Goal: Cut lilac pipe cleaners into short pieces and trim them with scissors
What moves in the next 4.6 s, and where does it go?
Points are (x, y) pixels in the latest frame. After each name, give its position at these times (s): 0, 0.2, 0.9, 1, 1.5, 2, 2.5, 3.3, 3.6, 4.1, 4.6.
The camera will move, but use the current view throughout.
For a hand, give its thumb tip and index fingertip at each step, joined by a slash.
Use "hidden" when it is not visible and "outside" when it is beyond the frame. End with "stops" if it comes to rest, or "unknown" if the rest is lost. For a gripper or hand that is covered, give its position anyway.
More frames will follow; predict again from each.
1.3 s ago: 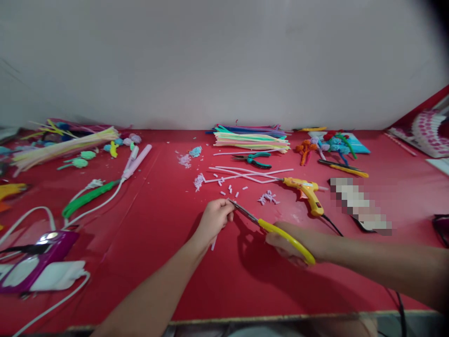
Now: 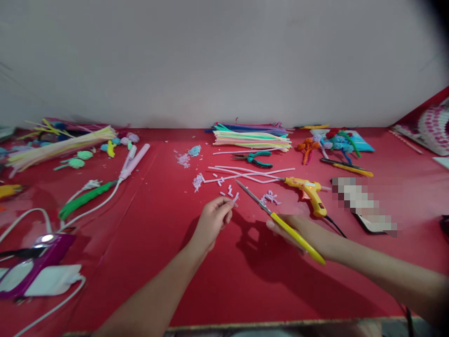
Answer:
yellow-handled scissors: (275, 217) (273, 227) (269, 230) (269, 230) (264, 227) (263, 221) (255, 201) (271, 228) (267, 229) stops
lilac pipe cleaner: (232, 204) (231, 203) (230, 204) (230, 204) (229, 206) (222, 223) (241, 216) (230, 202) (229, 201) (229, 201) (231, 206)
left hand: (233, 202)/(236, 208) (232, 201)/(233, 208) (232, 202)/(234, 208) (232, 203)/(234, 209) (231, 205)/(231, 211) (234, 206)/(235, 211) (246, 217)/(248, 221) (232, 202)/(231, 207) (231, 202)/(232, 207) (230, 203)/(231, 208) (233, 207)/(232, 213)
right hand: (271, 228)/(283, 238) (266, 236)/(279, 248) (262, 238)/(274, 248) (263, 239)/(274, 250) (260, 237)/(273, 249) (258, 229)/(271, 240) (252, 214)/(251, 214) (267, 238)/(278, 249) (263, 239)/(271, 249) (262, 237)/(274, 250) (262, 244)/(277, 253)

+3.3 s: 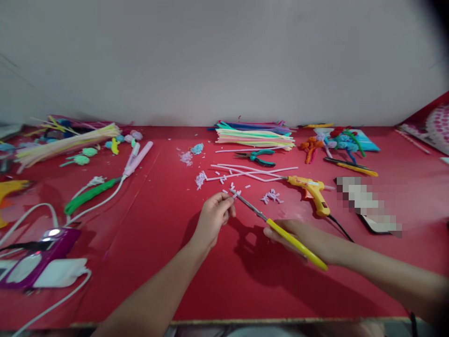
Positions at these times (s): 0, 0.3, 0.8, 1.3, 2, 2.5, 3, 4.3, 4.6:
yellow-handled scissors: (274, 226) (269, 227) (269, 227) (266, 227) (254, 198) (263, 195) (276, 227) (271, 228) (269, 228)
lilac pipe cleaner: (233, 199) (232, 199) (232, 199) (233, 203) (243, 210) (245, 208) (234, 197) (234, 200) (235, 200)
left hand: (234, 199)/(234, 205) (234, 200)/(234, 204) (233, 201)/(233, 205) (235, 205)/(235, 210) (247, 214)/(248, 216) (245, 210)/(245, 216) (234, 200)/(235, 205) (236, 202)/(235, 206) (236, 205)/(235, 210)
right hand: (270, 236)/(281, 247) (265, 236)/(273, 246) (265, 235)/(276, 248) (264, 242)/(279, 251) (249, 211)/(255, 212) (254, 207)/(264, 216) (272, 238)/(286, 249) (266, 235)/(279, 252) (266, 236)/(276, 250)

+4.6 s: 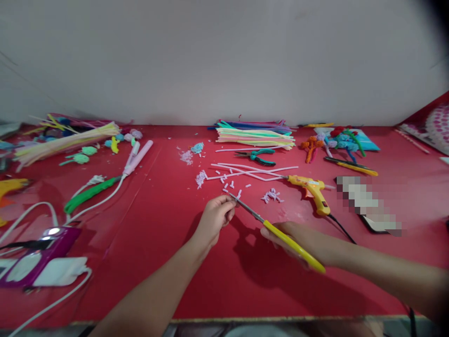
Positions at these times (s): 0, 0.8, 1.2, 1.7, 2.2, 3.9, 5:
yellow-handled scissors: (269, 227) (270, 225) (267, 209) (260, 197) (275, 214) (270, 225) (262, 196)
lilac pipe cleaner: (235, 199) (238, 203) (241, 207) (248, 211) (236, 195) (236, 203) (249, 212)
left hand: (237, 204)/(235, 209) (238, 206)/(236, 212) (243, 207)/(242, 212) (249, 213)/(248, 216) (236, 199)/(235, 204) (237, 205)/(237, 211) (250, 214)/(250, 218)
right hand: (267, 235)/(277, 249) (269, 241)/(292, 257) (265, 225)/(279, 233) (254, 211)/(257, 213) (270, 226)/(282, 234) (269, 240)/(292, 256) (255, 210)/(260, 216)

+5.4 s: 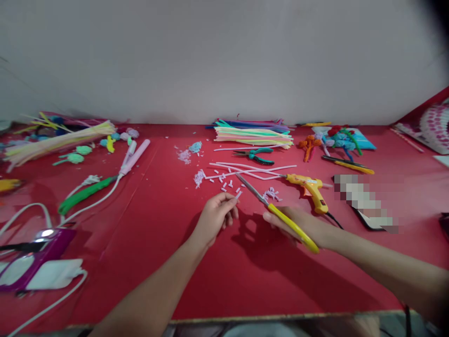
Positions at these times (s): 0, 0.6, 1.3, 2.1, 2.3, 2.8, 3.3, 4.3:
yellow-handled scissors: (273, 209) (274, 228) (273, 226) (268, 224) (268, 223) (270, 218) (258, 198) (271, 226)
lilac pipe cleaner: (237, 197) (236, 197) (236, 197) (236, 201) (236, 202) (238, 204) (248, 212) (235, 197)
left hand: (237, 200)/(237, 205) (235, 201)/(236, 205) (235, 201)/(236, 207) (235, 204)/(235, 210) (235, 205)/(235, 213) (239, 203)/(239, 209) (251, 216)/(250, 218) (235, 200)/(235, 205)
right hand: (267, 219)/(279, 230) (269, 237)/(283, 248) (268, 238)/(284, 250) (268, 244)/(284, 250) (272, 243)/(291, 253) (270, 231)/(286, 241) (252, 212)/(256, 215) (266, 237)/(277, 245)

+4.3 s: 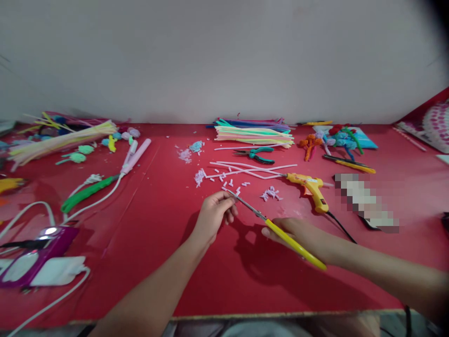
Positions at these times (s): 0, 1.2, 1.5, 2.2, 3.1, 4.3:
yellow-handled scissors: (271, 225) (271, 226) (271, 222) (261, 195) hidden (272, 228)
lilac pipe cleaner: (236, 196) (238, 204) (239, 205) (248, 211) (236, 197) (238, 200)
left hand: (235, 199)/(236, 204) (238, 207)/(238, 212) (240, 205)/(241, 210) (248, 212)/(249, 214) (236, 200)/(237, 204) (237, 204)/(237, 207)
right hand: (266, 236)/(277, 244) (275, 247)/(300, 259) (274, 235)/(293, 245) (256, 212)/(258, 215) unknown

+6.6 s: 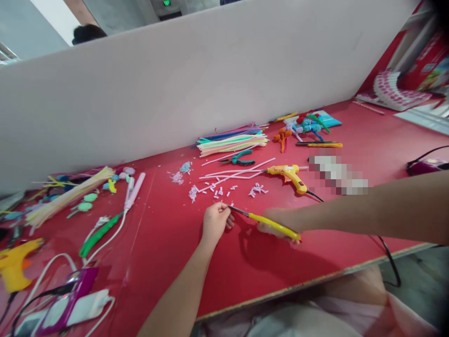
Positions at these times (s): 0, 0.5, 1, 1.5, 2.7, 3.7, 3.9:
yellow-handled scissors: hidden (264, 200) (255, 188) (256, 191) (258, 192) (257, 186) (256, 186)
left hand: (229, 210)/(231, 214) (230, 207)/(230, 211) (194, 183)/(195, 184) (193, 172)/(190, 171) (188, 163)/(190, 165) (203, 185)/(206, 186) (206, 183)/(209, 184)

